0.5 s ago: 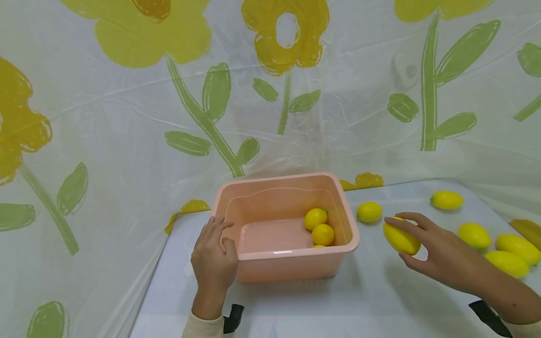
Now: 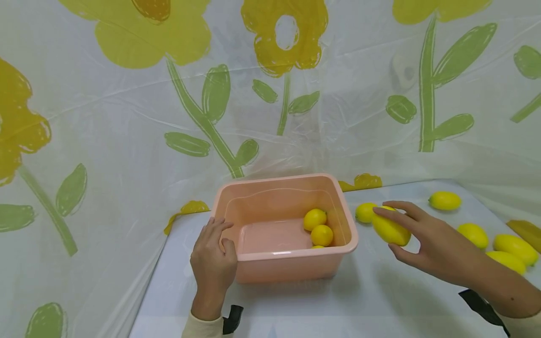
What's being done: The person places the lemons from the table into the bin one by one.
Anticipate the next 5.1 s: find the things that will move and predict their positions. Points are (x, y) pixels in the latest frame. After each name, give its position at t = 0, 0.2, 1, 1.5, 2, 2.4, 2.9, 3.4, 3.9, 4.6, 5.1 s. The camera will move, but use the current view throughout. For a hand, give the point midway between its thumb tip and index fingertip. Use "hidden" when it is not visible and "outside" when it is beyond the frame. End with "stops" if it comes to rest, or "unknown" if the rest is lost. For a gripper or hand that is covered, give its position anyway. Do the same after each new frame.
yellow lemon: (391, 226) (383, 220) (348, 206) (328, 208) (313, 211) (308, 219) (301, 227) (299, 232) (298, 237) stops
right hand: (381, 231) (373, 225) (339, 212) (321, 214) (307, 218) (303, 224) (297, 236) (294, 239) (293, 244) (295, 243) (289, 219)

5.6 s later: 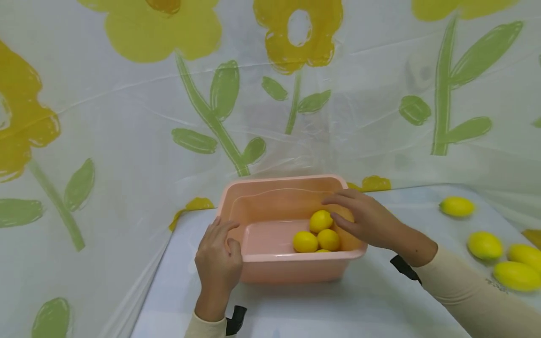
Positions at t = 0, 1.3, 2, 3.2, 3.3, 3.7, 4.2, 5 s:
yellow lemon: (376, 214) (376, 214) (376, 214) (373, 220) (374, 221) (383, 226) (389, 227) (391, 229)
right hand: (326, 214) (370, 216) (367, 219) (368, 222) (369, 224) (376, 228) stops

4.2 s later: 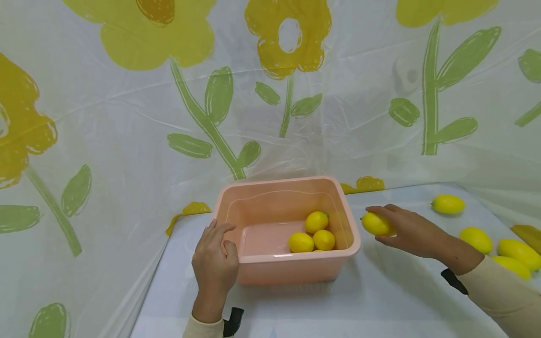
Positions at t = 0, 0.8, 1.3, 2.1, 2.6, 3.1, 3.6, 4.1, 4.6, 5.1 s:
yellow lemon: (378, 223) (378, 223) (372, 218) (326, 214) (311, 218) (308, 223) (312, 230) (313, 235) (314, 238) (316, 240)
right hand: (371, 227) (369, 226) (364, 221) (319, 217) (304, 221) (303, 229) (310, 232) (311, 239) (311, 241) (307, 240)

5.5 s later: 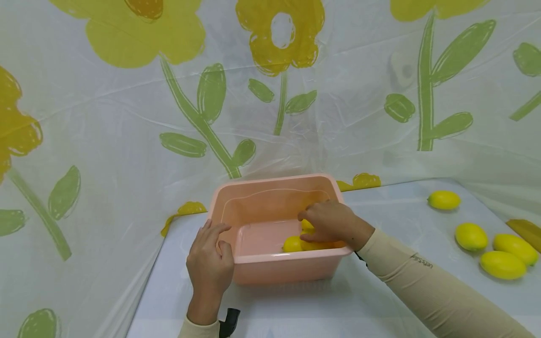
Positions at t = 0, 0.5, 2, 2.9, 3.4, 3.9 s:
right hand: (300, 232) (310, 203) (488, 252) (500, 273) (509, 270) unknown

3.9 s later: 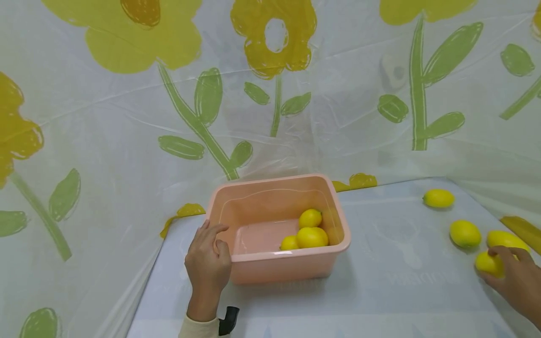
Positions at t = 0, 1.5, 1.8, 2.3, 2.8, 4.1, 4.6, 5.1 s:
yellow lemon: hidden (438, 244) (415, 233) (381, 225) (346, 218) (313, 222) stops

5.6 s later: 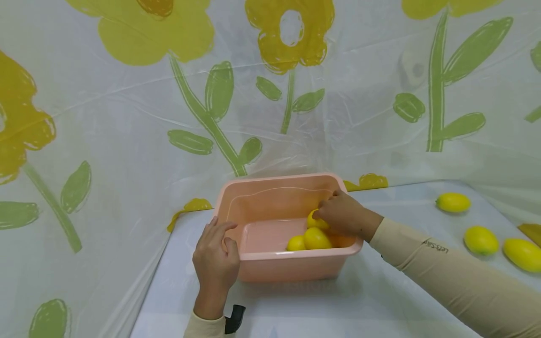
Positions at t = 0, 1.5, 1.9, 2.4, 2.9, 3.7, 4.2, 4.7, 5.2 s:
yellow lemon: (481, 241) (481, 241) (481, 241) (481, 241) (481, 241) (476, 241) (465, 238) (443, 229) (420, 222)
right hand: (319, 225) (425, 216) (453, 221) (469, 231) (470, 237) (467, 241) (453, 237) (424, 227) (402, 223)

